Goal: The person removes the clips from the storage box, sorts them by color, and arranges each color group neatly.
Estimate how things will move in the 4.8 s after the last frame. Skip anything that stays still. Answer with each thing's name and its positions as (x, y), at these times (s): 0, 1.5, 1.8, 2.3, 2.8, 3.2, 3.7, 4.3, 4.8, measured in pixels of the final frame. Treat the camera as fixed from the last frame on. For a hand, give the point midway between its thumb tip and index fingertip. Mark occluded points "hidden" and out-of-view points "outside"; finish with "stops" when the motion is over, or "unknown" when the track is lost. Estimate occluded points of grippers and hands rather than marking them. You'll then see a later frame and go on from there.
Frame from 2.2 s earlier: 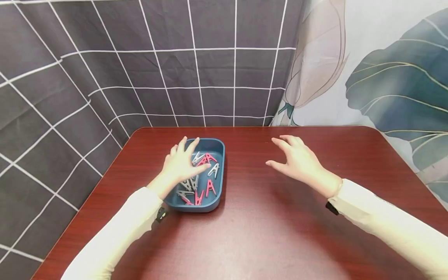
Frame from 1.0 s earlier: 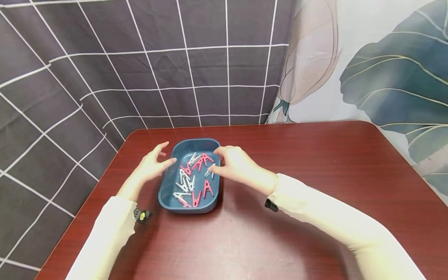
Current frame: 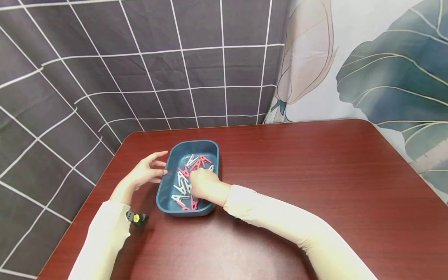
pink clip: hidden hidden hidden hidden (195, 187) (201, 169) (221, 147) (235, 150) (241, 157)
right hand: (197, 188) (198, 189) (198, 186) (197, 186) (196, 183) (202, 165) (221, 144) (237, 147) (243, 155)

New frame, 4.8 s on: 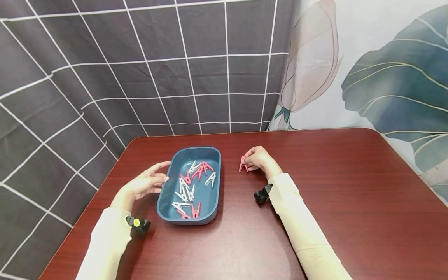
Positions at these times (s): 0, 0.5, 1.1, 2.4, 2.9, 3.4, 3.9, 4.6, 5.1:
pink clip: (196, 210) (196, 210) (196, 210) (196, 210) (195, 211) (194, 211) (193, 212) (190, 198) (197, 174)
right hand: (246, 162) (249, 163) (235, 153) (195, 211) (197, 216) (198, 215) (197, 213) (192, 201) (200, 176)

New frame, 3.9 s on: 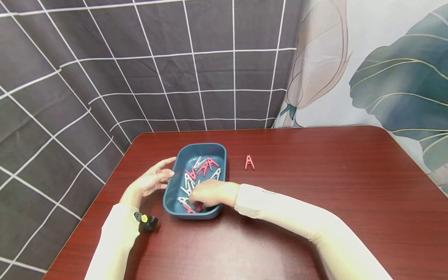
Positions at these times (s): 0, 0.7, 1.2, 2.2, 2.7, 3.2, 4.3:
pink clip: (199, 208) (196, 193) (203, 170) (243, 147) (256, 147) (263, 154) (264, 161)
right hand: (202, 208) (198, 196) (206, 172) (244, 144) (259, 143) (266, 151) (266, 155)

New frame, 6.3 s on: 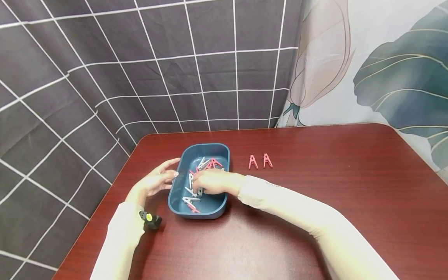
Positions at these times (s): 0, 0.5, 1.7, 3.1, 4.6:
white clip: (199, 191) hidden (201, 185) (236, 178) (253, 192)
right hand: (200, 193) (200, 196) (198, 185) (240, 173) (258, 188)

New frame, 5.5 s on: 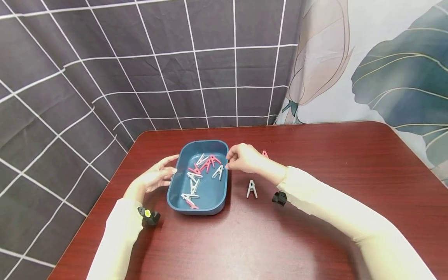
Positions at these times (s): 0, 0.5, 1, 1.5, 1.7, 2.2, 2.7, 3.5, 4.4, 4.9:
white clip: (188, 197) (188, 197) (188, 197) hidden hidden hidden (186, 198) (186, 198) (193, 181) (207, 175)
right hand: (229, 164) (203, 175) (188, 191) (183, 201) (186, 202) (188, 203) (193, 201) (190, 203) (194, 182) (208, 174)

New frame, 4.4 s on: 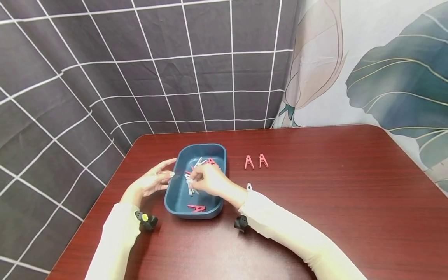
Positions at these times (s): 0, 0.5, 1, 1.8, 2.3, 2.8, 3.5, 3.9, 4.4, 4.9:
white clip: (191, 184) (205, 178) (229, 174) (255, 174) (268, 180) (268, 188) (268, 190) (268, 192) (268, 192) hidden
right hand: (192, 185) (205, 177) (228, 171) (257, 172) (270, 177) (270, 185) (271, 187) (268, 182) (247, 173) (213, 180)

